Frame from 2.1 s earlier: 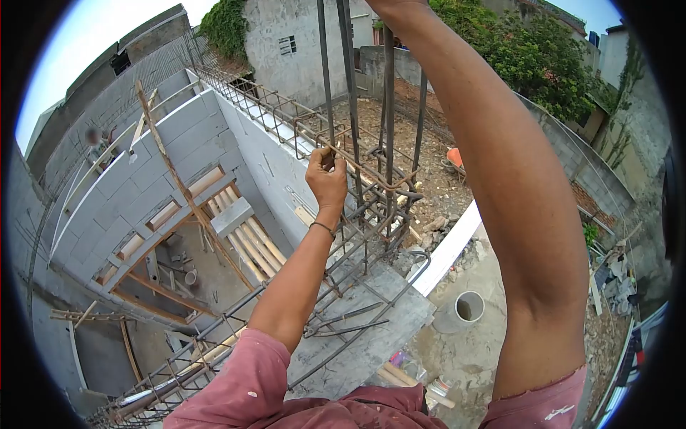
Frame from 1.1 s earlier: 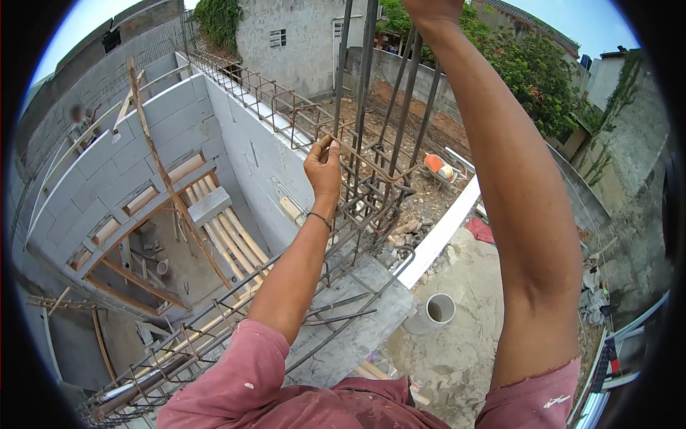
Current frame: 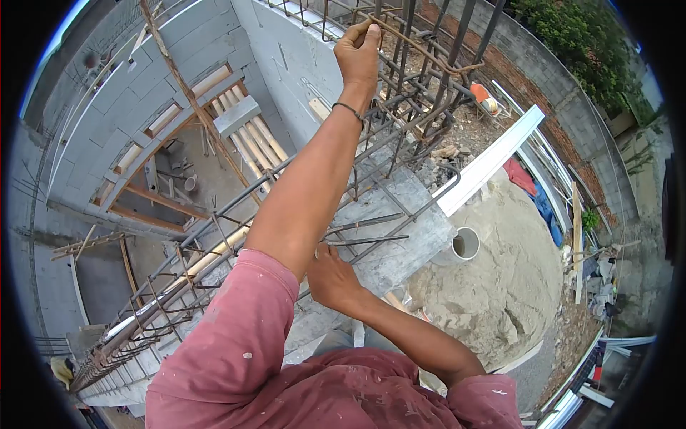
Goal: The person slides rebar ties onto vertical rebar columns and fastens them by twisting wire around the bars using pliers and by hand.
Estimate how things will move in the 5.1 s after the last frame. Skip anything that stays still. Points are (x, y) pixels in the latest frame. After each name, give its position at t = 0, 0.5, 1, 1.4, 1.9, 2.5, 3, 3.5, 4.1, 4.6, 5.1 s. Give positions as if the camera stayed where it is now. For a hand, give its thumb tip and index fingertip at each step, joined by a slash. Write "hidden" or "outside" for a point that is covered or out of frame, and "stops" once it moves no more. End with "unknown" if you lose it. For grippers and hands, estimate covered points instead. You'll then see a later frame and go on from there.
steel pincer pliers: (364, 232) (357, 234) (368, 235) (365, 232) (340, 232) (424, 257) (351, 65) (361, 46) (371, 45) (370, 38) (362, 34)
left hand: (374, 27)/(375, 20) (374, 39)/(367, 19) (380, 38)/(365, 22) (382, 38)/(368, 23) (382, 38)/(371, 23) (337, 52)/(330, 44) (218, 218)/(207, 190) (229, 227)/(210, 184) stops
right hand: (318, 276)/(318, 264) (385, 244)/(381, 216) (385, 248)/(378, 225) (362, 250)/(366, 228) (350, 234)/(342, 217) (414, 272)/(399, 262) (364, 57)/(355, 52) (377, 45)/(358, 36) (384, 41)/(365, 30) (383, 35)/(363, 24) (346, 29)/(331, 26)

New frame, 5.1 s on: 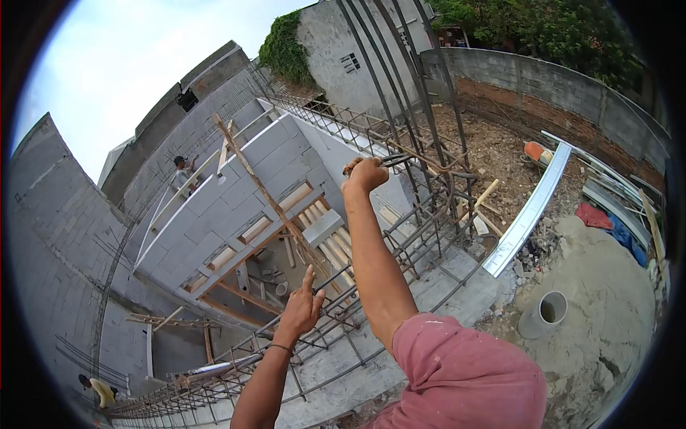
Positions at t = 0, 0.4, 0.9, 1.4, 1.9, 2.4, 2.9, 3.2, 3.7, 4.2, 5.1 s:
steel pincer pliers: (388, 161) (393, 166) (394, 228) (390, 334) stops
thin tie wire piece: hidden hidden hidden hidden hidden (388, 315) (445, 304) (460, 288) (493, 200) (445, 167) (442, 173)
left hand: (322, 292)/(308, 266) (322, 292)/(307, 267) (322, 291)/(309, 269) (321, 293)/(310, 277) (318, 293)/(305, 279) (320, 306)/(315, 286) (436, 295)/(449, 295) (439, 267)/(455, 266) (432, 206)/(417, 190) (424, 172)/(421, 162) (425, 170)/(426, 169)
right hand: (379, 159)/(370, 160) (380, 163)/(373, 164) (394, 219)/(383, 229) (403, 349)/(399, 326) (383, 323)/(386, 320) (385, 318)/(385, 322) (450, 315)/(442, 313) (468, 296)/(459, 295) (501, 196)/(499, 195) (465, 164)/(462, 162) (455, 179)/(452, 176)

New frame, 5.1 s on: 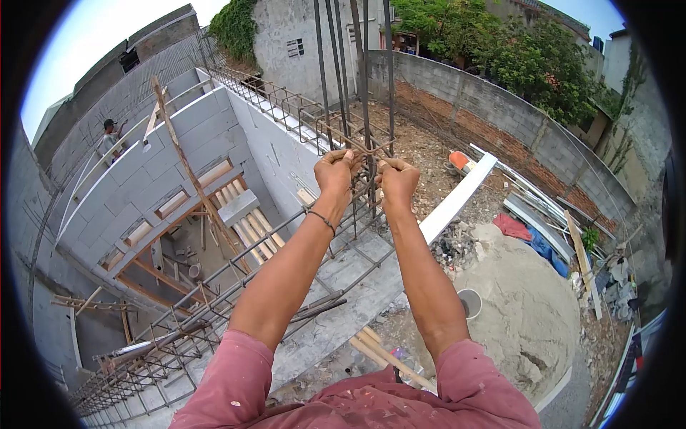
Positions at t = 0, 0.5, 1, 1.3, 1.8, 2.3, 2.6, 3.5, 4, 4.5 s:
steel pincer pliers: (314, 309) (314, 309) (314, 309) (314, 309) (314, 309) (314, 309) (314, 309) (353, 297) (434, 100) (384, 101)
thin tie wire piece: (367, 157) (365, 161) (364, 162) (368, 165) (365, 160) (371, 171) (369, 153) hidden hidden hidden
left hand: (350, 151)/(352, 151) (354, 160)/(357, 160) (347, 161)/(349, 161) (362, 158)/(363, 158) (371, 159)/(367, 150) (369, 151)/(361, 146) (370, 150)/(365, 145) (368, 151)/(361, 144) stops
right hand: (379, 164)/(376, 161) (369, 167)/(372, 163) (375, 165)/(375, 161) (369, 164)/(373, 160) (370, 169)/(368, 156) (372, 195)/(371, 177) (344, 296)/(334, 277) (363, 302)/(361, 293) (442, 105)/(439, 126) (378, 93)/(390, 108)

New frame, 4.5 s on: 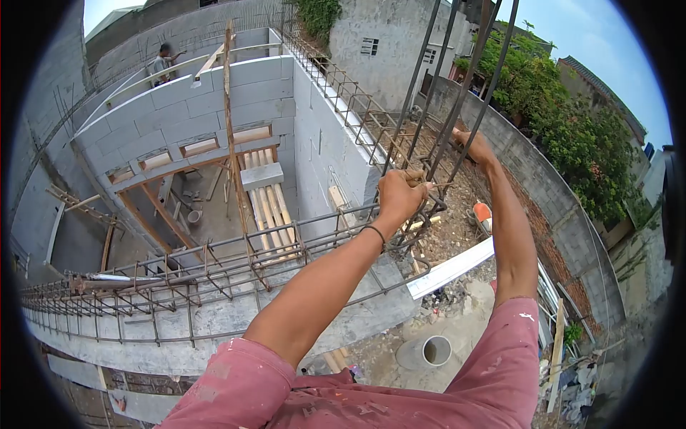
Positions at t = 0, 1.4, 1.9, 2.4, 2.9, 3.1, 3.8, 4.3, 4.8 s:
steel pincer pliers: (454, 139) (481, 181) (462, 207) (447, 211) (453, 205) (425, 169) hidden hidden (349, 309)
rusty square rebar stirrup: (413, 166) (414, 165) (408, 168) (408, 164) (404, 166) (398, 166) (405, 162) (412, 167) (399, 162)
right hand: (454, 130)/(459, 149) (488, 198)/(474, 213) (481, 222)/(468, 244) (466, 220)/(460, 246) (466, 230)/(459, 251) (425, 204)/(418, 208) (361, 143)/(366, 139) (361, 147)/(365, 143) (346, 340)/(350, 321)

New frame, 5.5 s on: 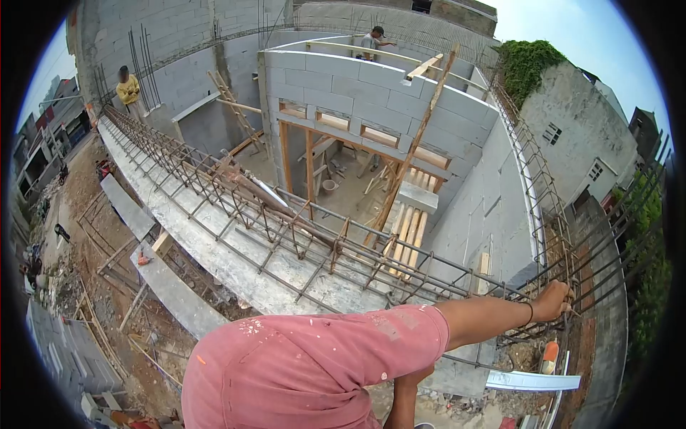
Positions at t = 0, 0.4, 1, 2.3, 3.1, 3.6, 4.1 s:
left hand: (569, 309)/(573, 300) (569, 308)/(569, 298) (567, 310)/(572, 296) (560, 308)/(559, 313) (568, 315)/(566, 320) (566, 294)/(566, 311) (568, 292)/(561, 295)
right hand: (405, 345)/(418, 339) (441, 346)/(448, 342) (572, 307)/(578, 300) (579, 303)/(579, 305) (576, 295)/(577, 293) (579, 308)/(581, 296) (571, 313)/(586, 300)

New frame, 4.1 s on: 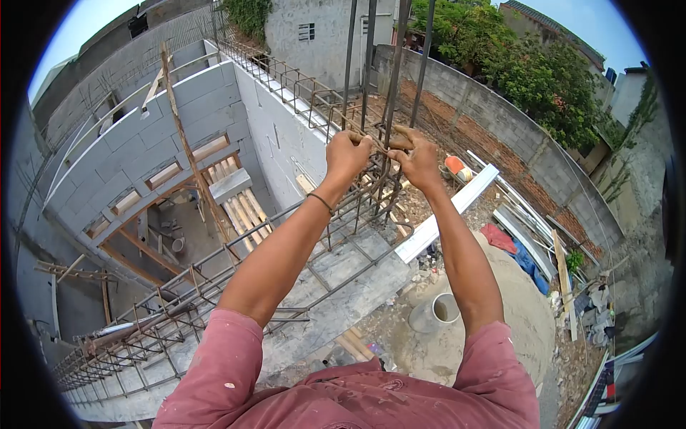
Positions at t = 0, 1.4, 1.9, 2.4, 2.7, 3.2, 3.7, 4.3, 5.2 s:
steel pincer pliers: (289, 315) (289, 315) (289, 315) (289, 315) (289, 315) (289, 315) (289, 315) (289, 315) (283, 300)
rusty square rebar stirrup: (377, 131) (377, 131) (377, 131) (377, 131) (377, 131) (378, 140) (366, 134) (355, 141) (350, 141)
thin tie wire piece: (381, 148) (382, 159) (389, 154) (381, 157) (400, 150) hidden hidden hidden hidden
left hand: (371, 141)/(368, 149) (379, 164)/(380, 158) (388, 152)/(378, 157) (381, 148)/(376, 151) (375, 150)/(379, 155) (379, 147)/(375, 156) (378, 148)/(381, 158) (377, 154)/(378, 156) (228, 337)/(226, 333)
right hand: (393, 153)/(397, 129) (382, 152)/(386, 154) (391, 159)/(384, 159) (385, 158)/(382, 162) (425, 128)/(423, 132) (418, 282)/(415, 287) (403, 307)/(402, 311) (388, 316)/(387, 319) (302, 320)/(294, 308)

